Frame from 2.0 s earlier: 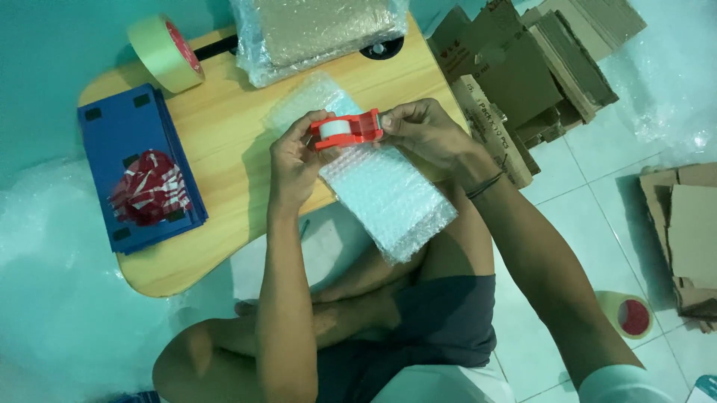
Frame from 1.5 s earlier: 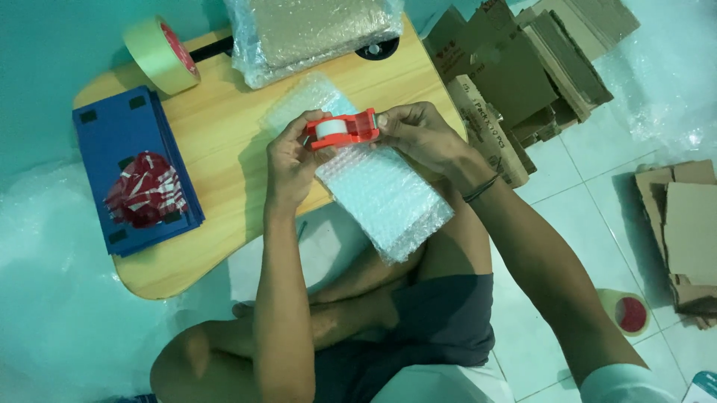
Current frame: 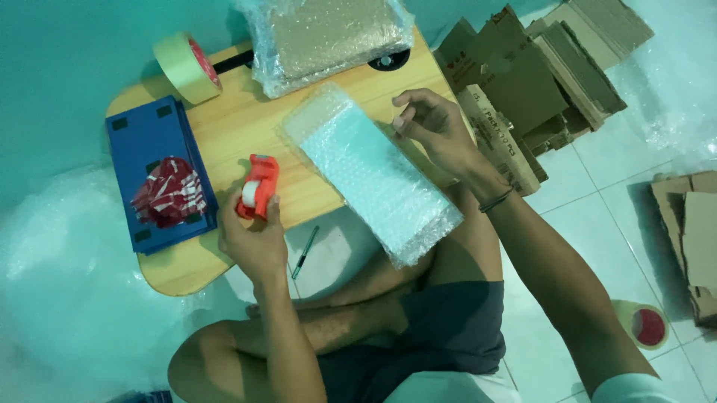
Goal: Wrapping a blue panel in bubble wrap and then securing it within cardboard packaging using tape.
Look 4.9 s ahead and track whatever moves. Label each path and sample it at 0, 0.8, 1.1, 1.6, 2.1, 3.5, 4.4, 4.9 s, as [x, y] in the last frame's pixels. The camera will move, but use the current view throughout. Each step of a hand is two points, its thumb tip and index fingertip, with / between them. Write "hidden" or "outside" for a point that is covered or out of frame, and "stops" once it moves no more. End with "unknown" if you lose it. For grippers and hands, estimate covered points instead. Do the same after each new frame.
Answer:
red tape dispenser: [258, 187] [241, 192] stops
bubble-wrapped light blue panel: [371, 175] [372, 184] [374, 180] [371, 173] [368, 174] [363, 203] [371, 205] [364, 209]
left hand: [276, 196]/[236, 187] [325, 148]/[285, 138] [320, 134]/[276, 122] [315, 138]/[310, 141] [311, 144]/[306, 135] [300, 160]/[309, 143] [304, 165]/[323, 152] [303, 150]/[322, 145]
right hand: [399, 123]/[395, 104] [356, 123]/[348, 63] [347, 115]/[346, 57] [358, 103]/[366, 40] [363, 108]/[364, 53] [373, 124]/[383, 90] [358, 116]/[372, 83] [369, 144]/[376, 120]

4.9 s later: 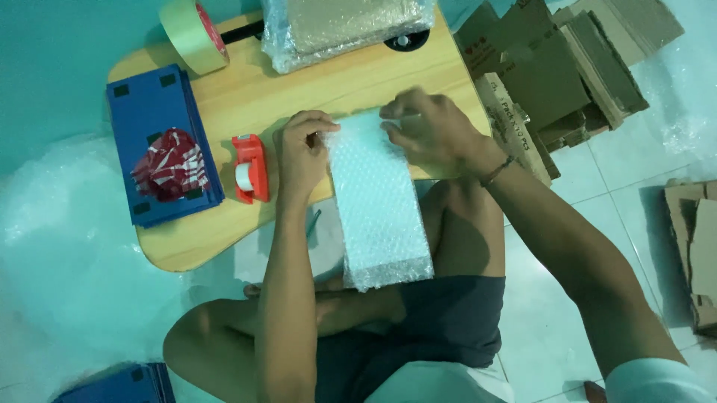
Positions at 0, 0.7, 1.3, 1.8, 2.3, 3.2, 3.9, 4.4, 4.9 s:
left hand: [317, 131]/[338, 128] [315, 153]/[334, 128] [368, 133]/[362, 108] [382, 137]/[391, 121] [374, 116]/[374, 126] [363, 149]/[360, 146] [363, 153]/[368, 148] [357, 161]/[364, 159] [360, 153]/[368, 135]
right hand: [388, 130]/[398, 105] [388, 149]/[391, 124] [388, 148]/[391, 123] [385, 150]/[389, 126] [391, 148]/[388, 121] [393, 145]/[374, 108] [394, 152]/[370, 125] [387, 150]/[372, 132] [388, 146]/[375, 127]

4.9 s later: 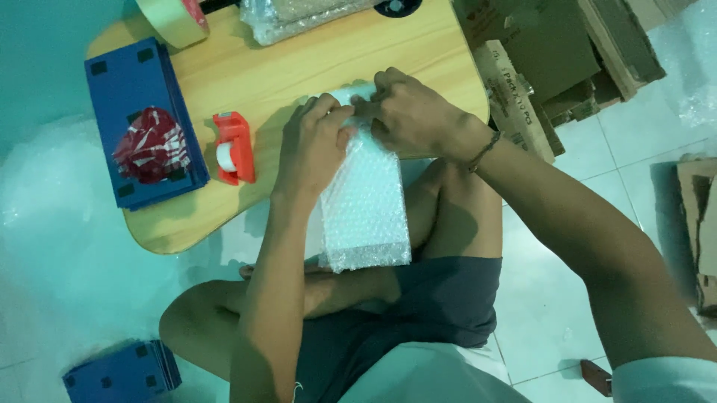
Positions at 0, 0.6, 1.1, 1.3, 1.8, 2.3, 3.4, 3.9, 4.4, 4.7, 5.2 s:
bubble-wrapped light blue panel: [358, 177] [359, 175] [359, 174] [357, 171] [357, 170] [355, 169] [359, 167] [357, 168] [363, 160] [365, 153] [374, 159]
left hand: [345, 130]/[353, 111] [346, 135]/[351, 131] [361, 155]/[347, 122] [363, 154]/[348, 130] [355, 132]/[339, 106] [355, 137]/[347, 112] [362, 135]/[340, 101] [360, 136]/[335, 98] [288, 191]/[240, 169] [348, 270]/[350, 251] [378, 217]/[340, 234]
right hand: [376, 122]/[362, 102] [372, 122]/[352, 106] [355, 115]/[346, 104] [352, 119]/[347, 106] [353, 124]/[347, 91] [372, 104]/[372, 91] [370, 133]/[383, 81] [372, 131]/[383, 86] [373, 121]/[392, 63] [376, 111]/[398, 62] [397, 125]/[416, 87]

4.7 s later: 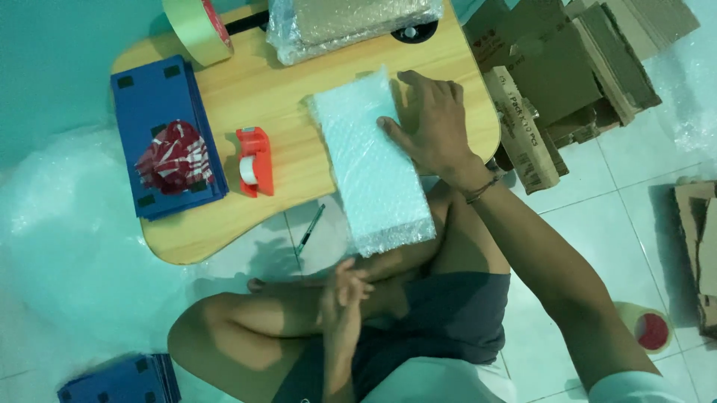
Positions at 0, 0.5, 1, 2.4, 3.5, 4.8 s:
bubble-wrapped light blue panel: [372, 162] [380, 168] [389, 166] [393, 154] [370, 140] [399, 170]
left hand: [355, 276]/[354, 259] [384, 224]/[344, 242] [392, 239]/[382, 244] [336, 196]/[313, 202] [312, 121]/[289, 110] [324, 135]/[329, 126]
right hand: [383, 122]/[405, 76] [404, 135]/[422, 100] [424, 141]/[439, 85] [472, 189]/[477, 175] [383, 118]/[392, 86] [370, 107]/[362, 99]

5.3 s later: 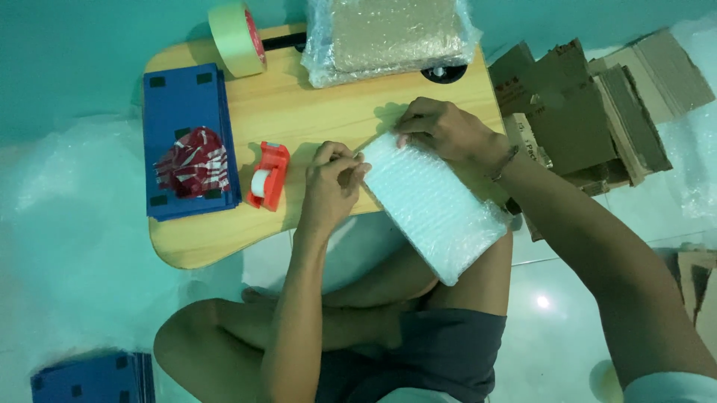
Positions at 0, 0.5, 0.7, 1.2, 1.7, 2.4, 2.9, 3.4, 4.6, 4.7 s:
red tape dispenser: [268, 176] [268, 176] [268, 176] [268, 176] [268, 176] [405, 118] [417, 129] [416, 138] [421, 135] [420, 134]
bubble-wrapped light blue panel: [431, 204] [423, 208] [422, 209] [421, 215] [422, 213] [440, 213] stops
left hand: [367, 162]/[362, 166] [360, 155]/[362, 153] [359, 154]/[360, 153] [380, 175]/[363, 157] [299, 193]/[243, 167] [406, 138]/[377, 96] [416, 148]/[396, 105] [400, 158]/[405, 114] stops
right hand: [402, 139]/[403, 134] [397, 141]/[403, 130] [402, 142]/[401, 132] [402, 140]/[390, 141] [403, 136]/[390, 147] [408, 147]/[408, 146] [456, 132]/[457, 145] [439, 136]/[436, 126] [457, 125]/[465, 130] [456, 126]/[470, 130]

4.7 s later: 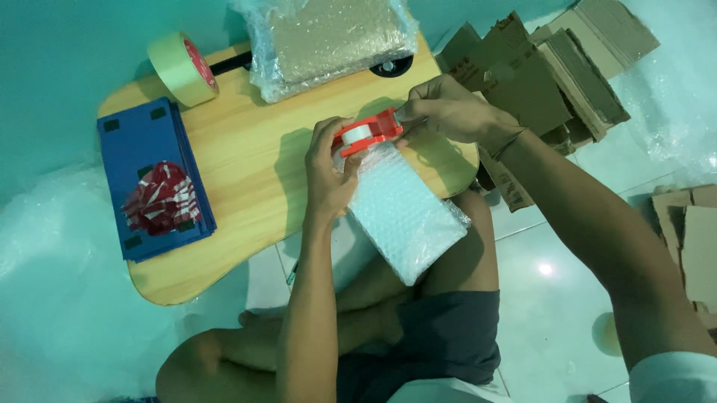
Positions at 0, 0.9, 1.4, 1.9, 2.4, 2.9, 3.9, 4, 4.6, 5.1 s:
red tape dispenser: [369, 132] [340, 118] [298, 109] [243, 140] stops
left hand: [356, 158]/[353, 120] [344, 140]/[322, 113] [305, 119]/[286, 110] [269, 158]/[218, 135] [369, 105]/[364, 112] [331, 132]/[320, 129] [373, 177]/[362, 172] [372, 181]/[355, 167] [360, 156]/[363, 154] [355, 163]/[364, 157]
right hand: [406, 117]/[420, 119] [368, 128]/[378, 63] [369, 140]/[370, 81] [369, 140]/[365, 95] [372, 143]/[363, 107] [374, 141]/[364, 107] [352, 143]/[355, 114] [351, 143]/[355, 115] [357, 137]/[356, 113] [356, 135]/[356, 123]

